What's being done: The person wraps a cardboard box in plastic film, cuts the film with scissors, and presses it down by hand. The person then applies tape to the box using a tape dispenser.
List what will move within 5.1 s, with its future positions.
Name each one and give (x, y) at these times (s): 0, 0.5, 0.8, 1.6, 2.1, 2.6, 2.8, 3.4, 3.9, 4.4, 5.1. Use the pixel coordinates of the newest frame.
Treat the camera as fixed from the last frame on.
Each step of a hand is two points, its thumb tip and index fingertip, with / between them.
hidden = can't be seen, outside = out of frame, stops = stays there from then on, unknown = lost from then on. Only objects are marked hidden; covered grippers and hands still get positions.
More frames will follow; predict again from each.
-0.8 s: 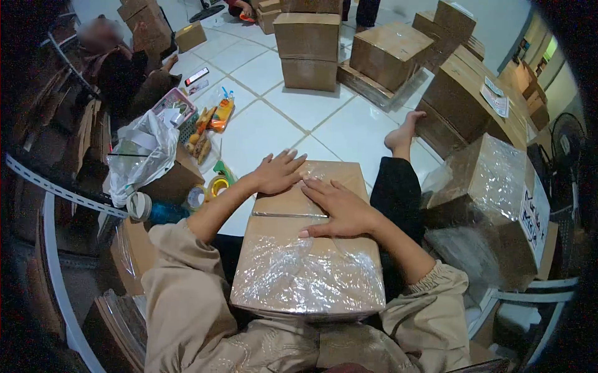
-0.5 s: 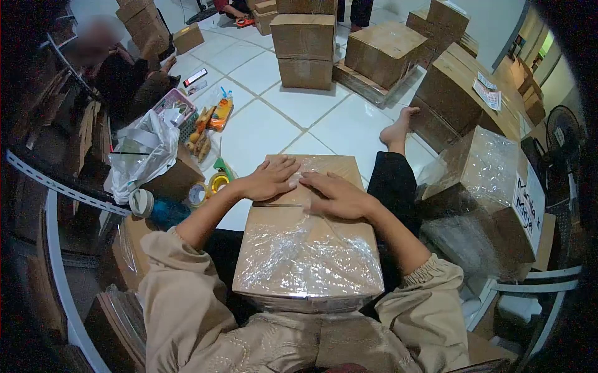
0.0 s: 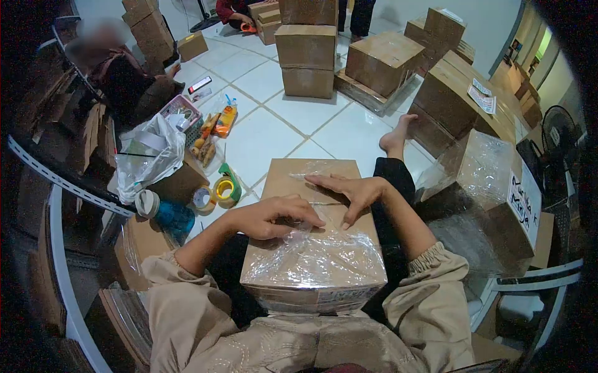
plastic-wrapped cardboard box: (314, 233) (317, 233) (317, 231) (316, 238) (317, 234) (324, 225) (322, 224) (327, 224) (328, 232) (326, 237) (332, 232)
left hand: (298, 236)/(318, 226) (337, 223)/(345, 219) (338, 225)/(346, 221) (341, 240)/(351, 238) (325, 238)/(339, 232) (301, 249)/(312, 242) (302, 256)/(310, 248) (307, 232)/(296, 225) (315, 234)/(314, 233) (334, 263)/(337, 252) (333, 247)/(331, 250)
right hand: (346, 229)/(310, 178) (330, 210)/(311, 182) (323, 201)/(312, 180) (321, 203)/(308, 184) (323, 201)/(310, 183) (331, 239)/(313, 184) (334, 253)/(313, 186) unknown

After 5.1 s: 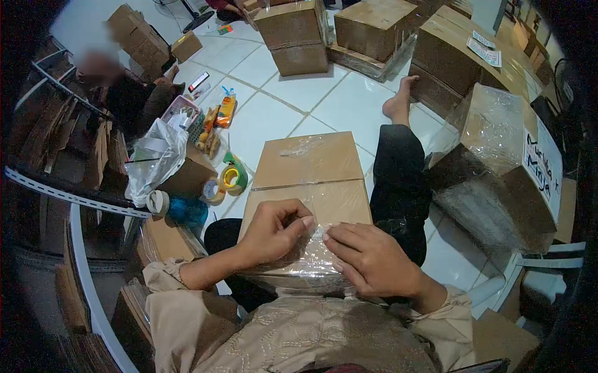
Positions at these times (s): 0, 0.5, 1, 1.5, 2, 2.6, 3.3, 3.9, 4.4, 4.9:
plastic-wrapped cardboard box: (307, 211) (300, 217) (284, 213) (286, 204) (324, 205) (325, 202) (357, 208) (362, 208) (333, 203) (311, 178)
green and yellow tape dispenser: (233, 174) (233, 174) (233, 174) (233, 174) (233, 174) (230, 173) (295, 166) (306, 165) (330, 173) (253, 153)
left hand: (312, 226)/(311, 230) (316, 266)/(315, 249) (233, 157)/(229, 156) (259, 156)/(259, 156) (252, 180)/(275, 174) (243, 171)/(239, 168) (292, 136)/(257, 133) (314, 151)/(293, 142) (336, 160)/(300, 150) (252, 148)/(236, 147)
right hand: (343, 264)/(335, 241) (339, 252)/(327, 208) (319, 286)/(303, 234) (288, 274)/(309, 236) (332, 198)/(326, 181) (369, 195)/(356, 186) (320, 89)/(302, 125) (357, 207)/(312, 116) (374, 192)/(326, 123) (387, 216)/(352, 141)

